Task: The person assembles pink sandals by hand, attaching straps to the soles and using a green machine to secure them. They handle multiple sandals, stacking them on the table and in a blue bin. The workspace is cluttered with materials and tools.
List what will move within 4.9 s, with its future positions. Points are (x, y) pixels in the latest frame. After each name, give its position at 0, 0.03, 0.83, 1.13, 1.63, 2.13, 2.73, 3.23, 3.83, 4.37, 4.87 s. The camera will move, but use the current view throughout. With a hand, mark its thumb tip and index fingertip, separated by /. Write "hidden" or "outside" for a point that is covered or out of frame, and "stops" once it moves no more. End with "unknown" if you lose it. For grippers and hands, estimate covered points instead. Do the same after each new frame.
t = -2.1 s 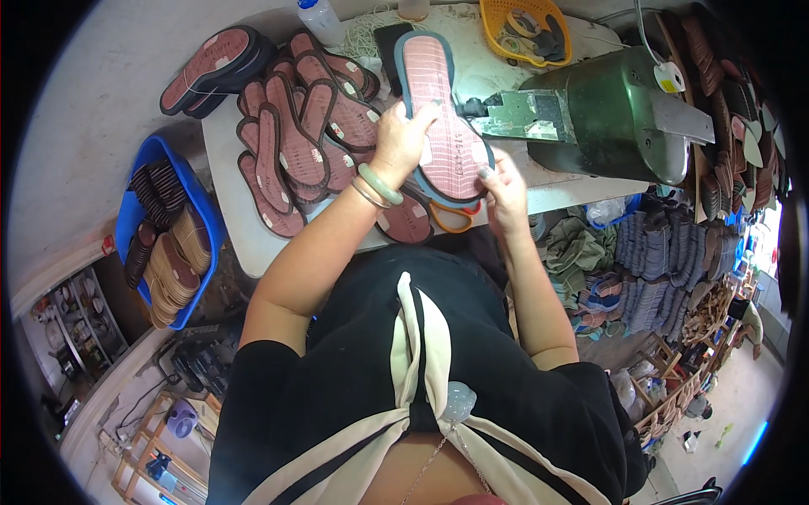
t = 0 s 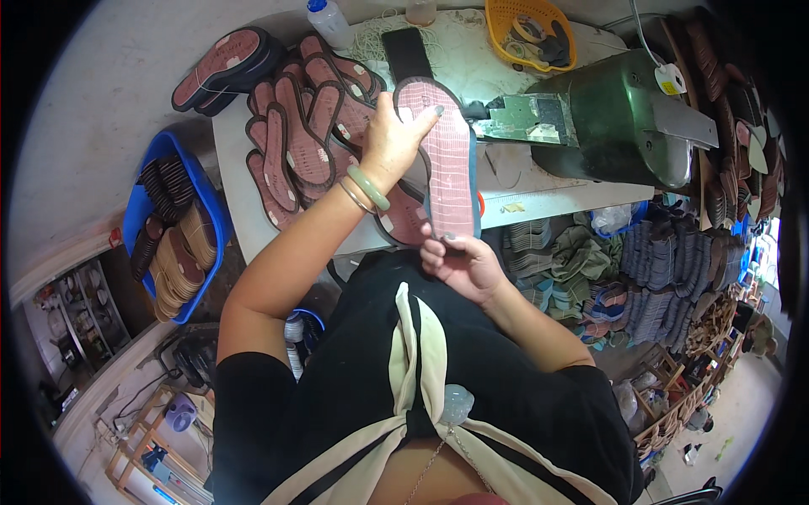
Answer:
pink sandal sole with dark edging: (445, 158) (446, 157) (415, 96) (399, 94) (378, 154) (442, 187) (456, 144) (362, 141) (306, 171) stops
pink sandal sole with dark edging: (399, 212) (399, 212) (399, 212) (399, 212) (399, 212) (399, 212) (399, 212) (399, 212) (381, 213) (378, 210) (370, 191)
left hand: (437, 113)/(397, 102) (437, 112)/(396, 102) (447, 122)/(446, 97) (437, 110)/(439, 97) (433, 121)/(435, 100) (445, 131)/(429, 98) (439, 93)/(416, 67) (393, 136)/(348, 101) (334, 183)/(319, 169) (379, 192)/(388, 188) (376, 193)/(386, 180)
right hand: (450, 233)/(426, 232) (453, 231)/(432, 232) (451, 147)/(430, 161) (447, 135)/(426, 151) (457, 132)/(445, 151) (451, 191)/(438, 170) (486, 172)/(476, 167) (391, 182)/(392, 163) (404, 247)/(392, 212) (429, 221)/(428, 201) (427, 186)/(422, 171)

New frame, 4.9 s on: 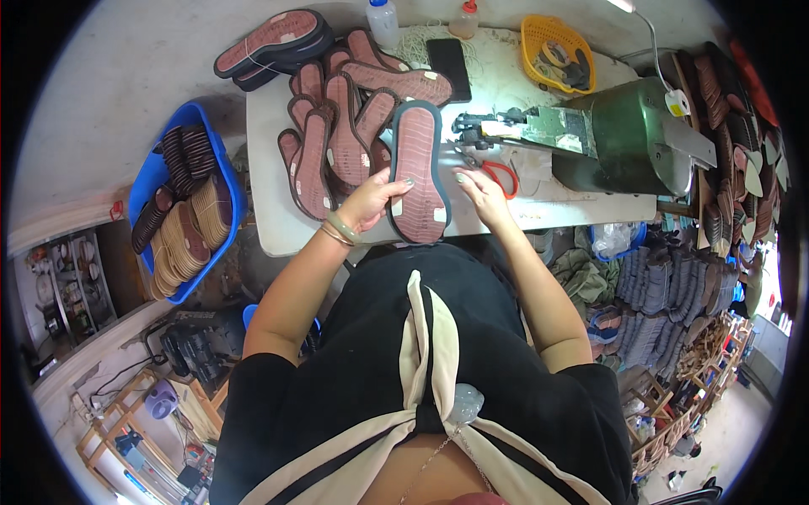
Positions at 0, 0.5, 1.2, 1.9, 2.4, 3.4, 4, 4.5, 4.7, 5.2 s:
pink sandal sole with dark edging: (417, 172) (405, 159) (399, 167) (429, 169) (471, 129) (458, 103) (436, 124) (455, 158) (461, 169) (454, 198)
left hand: (411, 182)/(420, 173) (400, 164)/(409, 156) (396, 175)/(405, 160) (428, 194)/(436, 187) (463, 132)/(460, 121) (477, 121)/(483, 106) (471, 119)/(464, 101) (472, 126)/(460, 103) (472, 127)/(458, 106) (465, 168)/(463, 141)
right hand: (456, 184)/(452, 171) (465, 198)/(465, 188) (475, 191)/(463, 192) (442, 194)/(437, 185) (470, 167)/(485, 134) (484, 141)/(471, 157) (492, 129)/(484, 152) (500, 141)/(484, 154) (501, 156)/(482, 164) (483, 185)/(488, 163)

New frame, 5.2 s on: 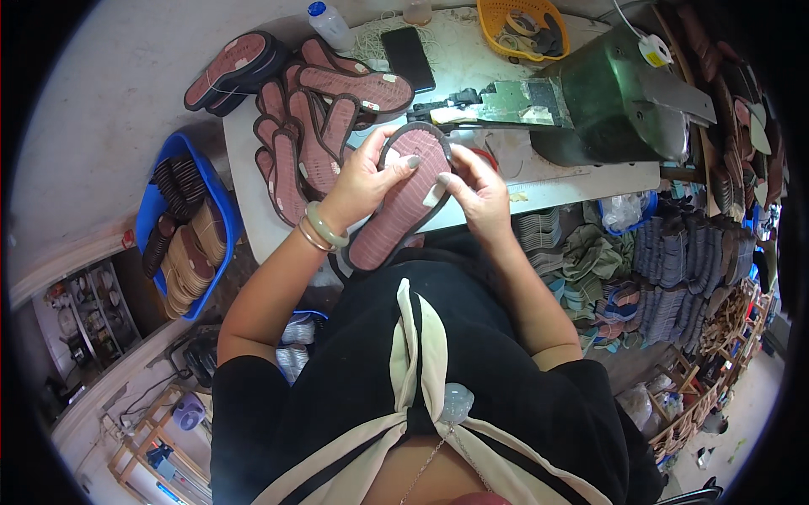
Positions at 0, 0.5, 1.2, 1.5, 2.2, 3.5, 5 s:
pink sandal sole with dark edging: (402, 196) (393, 235) (359, 217) (385, 196) (455, 211) (415, 204) (412, 280)
left hand: (415, 162)/(413, 133) (390, 210)/(397, 180) (378, 237)/(385, 219) (402, 221)/(416, 202) (456, 222)/(464, 197) (423, 162)/(430, 128) (446, 225)/(453, 204)
right hand: (441, 175)/(445, 151) (430, 166)/(429, 162) (417, 225)/(409, 217) (449, 198)/(438, 195) (495, 210)/(484, 205) (450, 151)/(445, 138) (469, 196)/(469, 194)

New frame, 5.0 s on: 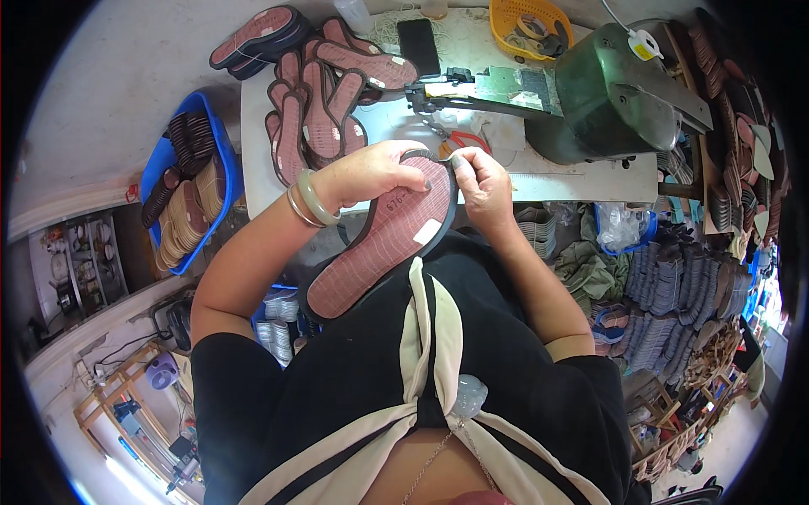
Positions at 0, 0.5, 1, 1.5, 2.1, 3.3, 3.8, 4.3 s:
pink sandal sole with dark edging: (386, 237) (377, 241) (428, 146) (367, 141) (348, 151) (385, 97) (396, 111) (406, 127)
left hand: (424, 185)/(435, 170) (430, 186)/(439, 177) (420, 162)/(425, 136) (362, 157)/(367, 128) (345, 163)/(350, 139) (427, 91)/(432, 79) (428, 90)/(425, 76) (430, 86)/(417, 74)
right hand: (451, 165)/(452, 164) (447, 154)/(448, 153) (449, 150)/(436, 150) (391, 148)/(388, 155) (368, 149)/(367, 162) (444, 108)/(436, 125) (448, 101)/(444, 122) (452, 112)/(437, 126)

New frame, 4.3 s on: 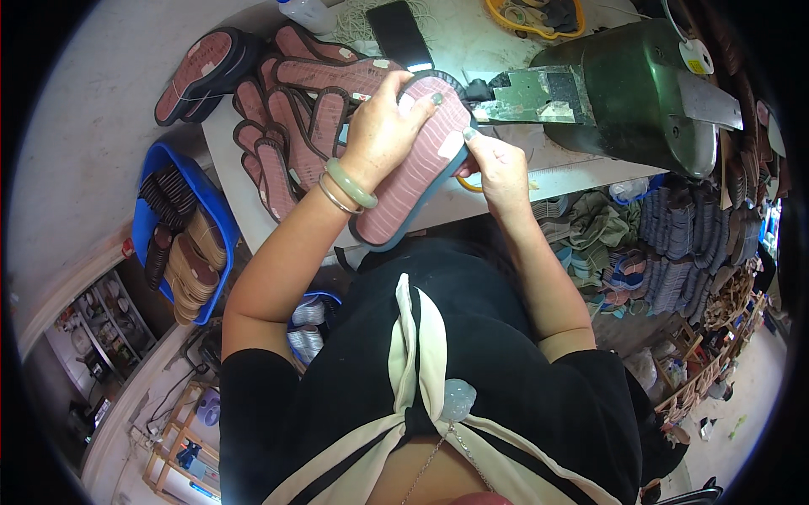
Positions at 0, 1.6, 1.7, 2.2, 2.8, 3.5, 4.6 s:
pink sandal sole with dark edging: (415, 158) (433, 95) (432, 93) (398, 100) (408, 178) (466, 140) (294, 124)
left hand: (434, 101)/(412, 82) (446, 81)/(429, 34) (448, 91)/(440, 46) (436, 98)/(435, 80) (441, 113)/(428, 85) (445, 81)/(414, 58) (313, 179)/(267, 160)
right hand: (467, 132)/(451, 149) (463, 144)/(440, 161) (460, 141)/(437, 157) (456, 118)/(438, 140) (468, 135)/(452, 150) (496, 180)/(486, 165) (377, 42)/(383, 16)

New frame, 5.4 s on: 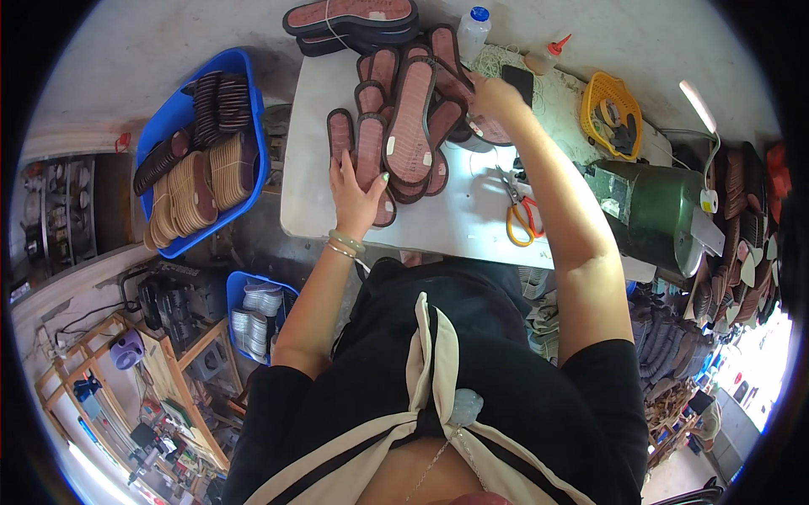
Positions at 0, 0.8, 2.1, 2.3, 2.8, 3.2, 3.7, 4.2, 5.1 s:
pink sandal sole with dark edging: (411, 120) (422, 149) hidden hidden hidden hidden hidden hidden hidden
stack of pink sandal soles: (404, 141) (408, 162) (458, 205) (452, 210) (456, 210) (462, 220) (462, 234) stops
left hand: (386, 179)/(344, 151) (403, 158)/(380, 141) (477, 241)/(436, 160) (479, 252)/(433, 164) (480, 264)/(438, 171) (475, 282)/(434, 160) (473, 265)/(459, 198) (472, 266)/(466, 206) (468, 259)/(463, 201)
right hand: (477, 112)/(475, 78) (415, 157)/(433, 135) (453, 249)/(458, 168) (449, 256)/(463, 169) (445, 248)/(467, 174) (446, 252)/(480, 171) (487, 277)/(479, 193) (481, 240)/(463, 201) (468, 247)/(466, 201)

